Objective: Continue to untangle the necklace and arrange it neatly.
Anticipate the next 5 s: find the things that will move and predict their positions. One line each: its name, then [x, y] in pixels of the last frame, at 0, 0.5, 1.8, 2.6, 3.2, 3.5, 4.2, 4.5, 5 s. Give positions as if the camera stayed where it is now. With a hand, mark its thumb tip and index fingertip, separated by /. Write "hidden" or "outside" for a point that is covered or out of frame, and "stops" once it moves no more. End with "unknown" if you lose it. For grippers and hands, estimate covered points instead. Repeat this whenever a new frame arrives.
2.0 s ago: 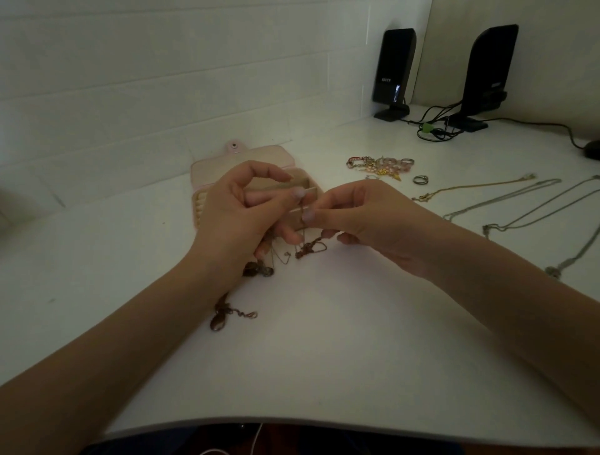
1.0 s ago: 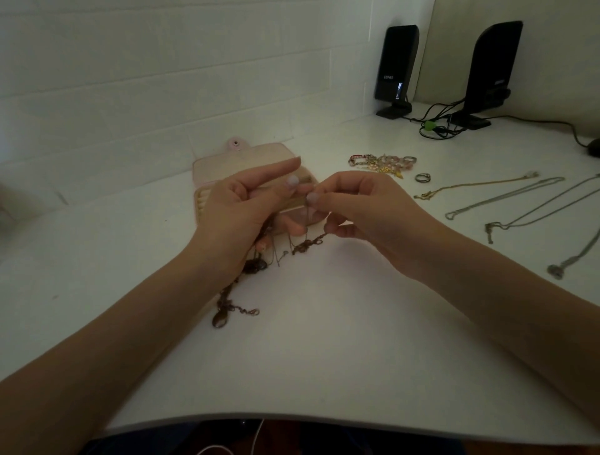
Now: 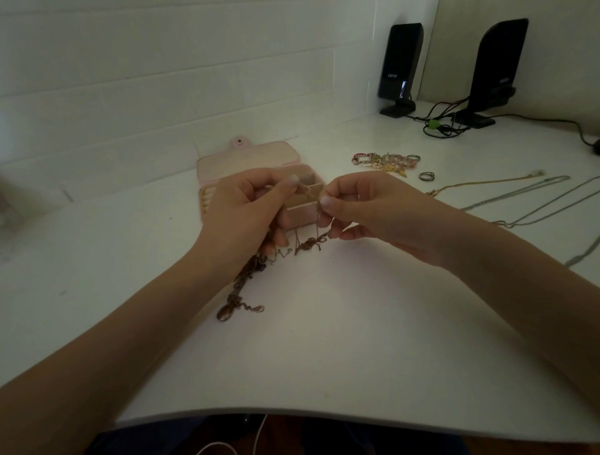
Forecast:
tangled bunch of chain necklaces: [272, 251] [271, 250] [291, 218] [289, 216] [289, 211] [287, 218] [283, 206] [293, 216] [283, 220]
left hand: [294, 175]/[305, 188] [295, 174]/[306, 192] [275, 155]/[243, 185] [224, 118]/[257, 161] [237, 118]/[239, 175] [236, 120]/[229, 165] [198, 112]/[243, 165] [198, 109]/[233, 170] [158, 97]/[201, 157]
right hand: [315, 203]/[317, 217] [317, 193]/[313, 198] [333, 176]/[359, 190] [313, 179]/[323, 229] [354, 134]/[363, 180] [349, 150]/[359, 199] [329, 174]/[348, 196] [338, 173]/[334, 196] [340, 197]/[331, 199]

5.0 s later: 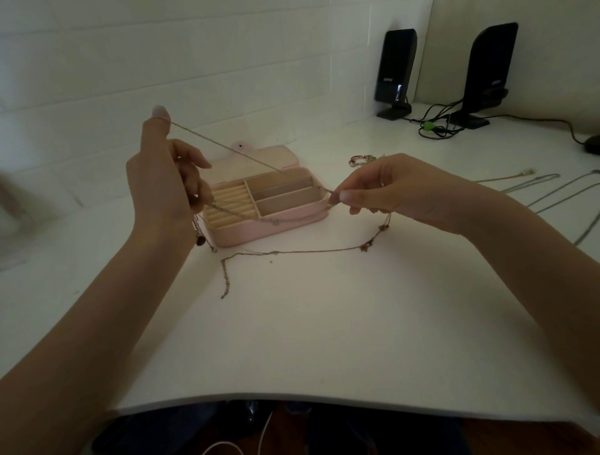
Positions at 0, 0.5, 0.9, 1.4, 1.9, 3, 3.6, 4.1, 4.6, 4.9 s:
tangled bunch of chain necklaces: [281, 220] [275, 154] [273, 165] [255, 159] [255, 196] [290, 255] [284, 259] [282, 254] [274, 255] [263, 255]
left hand: [164, 108]/[204, 163] [161, 93]/[231, 165] [157, 89]/[219, 165] [129, 90]/[175, 147] [154, 122]/[171, 150] [313, 227]/[306, 220] [288, 212]/[284, 211] [293, 210]/[290, 210] [271, 193]/[279, 208] [243, 198]/[254, 213]
right hand: [335, 198]/[328, 200] [379, 113]/[366, 131] [369, 131]/[376, 147] [374, 134]/[359, 146] [347, 165]/[340, 168] [301, 199]/[296, 199] [297, 232]/[304, 226] [305, 210]/[307, 203] [302, 200]/[306, 205] [308, 191]/[313, 198]

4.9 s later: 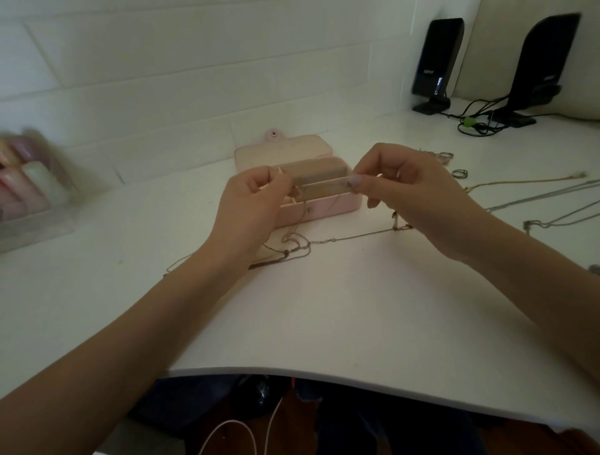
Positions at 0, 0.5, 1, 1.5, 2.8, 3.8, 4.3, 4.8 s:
tangled bunch of chain necklaces: [298, 240] [299, 248] [304, 214] [271, 227] [285, 252] [294, 250] [262, 244] [258, 252]
left hand: [281, 183]/[292, 198] [231, 166]/[245, 176] [163, 128]/[180, 136] [192, 158]/[194, 172] [245, 227]/[250, 215] [268, 214]/[267, 231] [173, 192]/[174, 200] [179, 202]/[196, 214]
right hand: [348, 180]/[353, 186] [359, 173]/[362, 188] [358, 180]/[353, 191] [345, 189]/[337, 184] [336, 205]/[324, 206] [362, 167]/[348, 177] [361, 183]/[355, 193] [355, 187]/[349, 196]

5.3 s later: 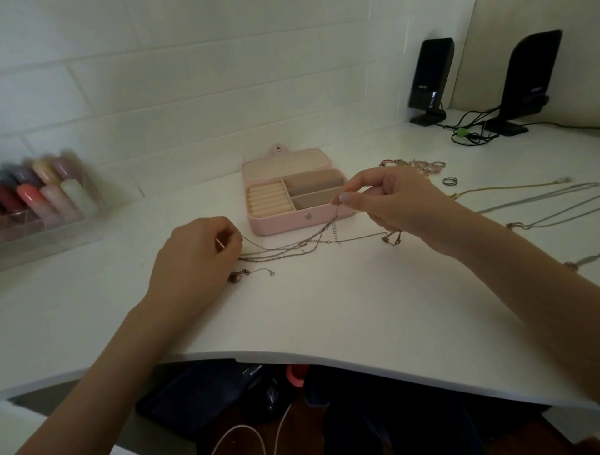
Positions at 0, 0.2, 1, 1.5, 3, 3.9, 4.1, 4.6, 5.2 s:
tangled bunch of chain necklaces: [281, 251] [297, 250] [310, 242] [308, 242] [316, 234] [311, 232] [309, 236] [297, 243] [286, 238]
left hand: [235, 230]/[242, 239] [257, 235]/[263, 222] [309, 199]/[305, 205] [301, 192]/[296, 198] [303, 193]/[309, 220] [303, 190]/[305, 202] [279, 179]/[283, 187] [237, 158]/[243, 168] [192, 172]/[202, 180]
right hand: [339, 197]/[335, 203] [336, 197]/[333, 204] [340, 196]/[336, 202] [336, 205]/[340, 207] [334, 197]/[341, 215] [336, 198]/[341, 213] [336, 212]/[340, 220] [353, 210]/[357, 217] [352, 200]/[355, 206]

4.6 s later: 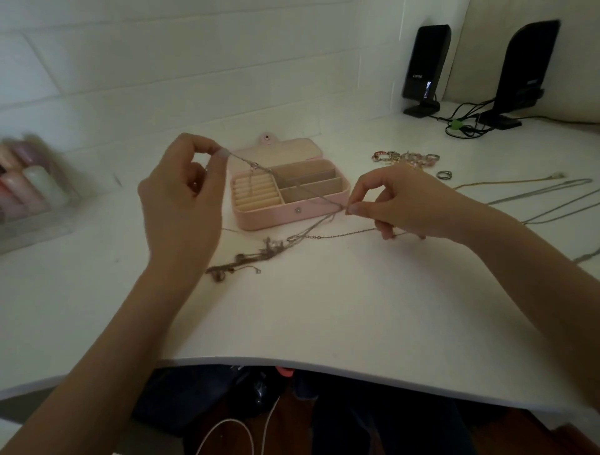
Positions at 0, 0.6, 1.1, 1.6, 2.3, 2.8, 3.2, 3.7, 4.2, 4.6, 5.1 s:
tangled bunch of chain necklaces: [286, 239] [274, 234] [275, 243] [277, 248] [314, 233] [301, 236] [300, 249] [308, 256] [306, 258] [320, 254] [322, 263]
left hand: [220, 145]/[226, 157] [169, 160]/[180, 169] [179, 184]/[187, 192] [224, 217]/[230, 221] [325, 207]/[322, 212] [313, 204]/[322, 209] [276, 166]/[283, 189] [250, 150]/[264, 177] [267, 171]/[283, 194] [311, 181]/[328, 196] [336, 216]/[333, 206]
right hand: [345, 204]/[350, 212] [345, 193]/[348, 200] [341, 201]/[342, 208] [335, 198]/[340, 208] [332, 188]/[334, 200] [328, 192]/[333, 203] [327, 218]/[329, 219] [334, 255]/[318, 232] [326, 253]/[324, 233] [323, 198]/[333, 248] [339, 166]/[353, 256]

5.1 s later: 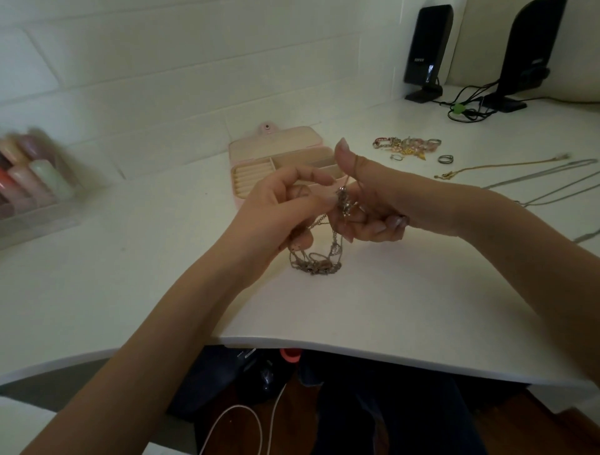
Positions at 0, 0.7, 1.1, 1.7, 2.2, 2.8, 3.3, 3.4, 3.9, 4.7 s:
tangled bunch of chain necklaces: [321, 246] [304, 235] [309, 235] [341, 211] [336, 188] [337, 218] [335, 214] [330, 212] [331, 227] [330, 224]
left hand: [334, 200]/[332, 189] [290, 167]/[296, 189] [315, 167]/[335, 167] [253, 175]/[277, 194] [204, 182]/[225, 214] [342, 195]/[342, 188] [318, 192]/[326, 187] [314, 185]/[317, 185] [318, 185]/[317, 192] [303, 170]/[315, 171]
right hand: [335, 147]/[352, 239] [333, 236]/[311, 217] [319, 215]/[316, 217] [345, 153]/[340, 175] [351, 158]/[352, 181] [329, 159]/[335, 183] [332, 165]/[340, 188] [329, 180]/[338, 202] [318, 195]/[321, 196] [321, 177]/[323, 185]

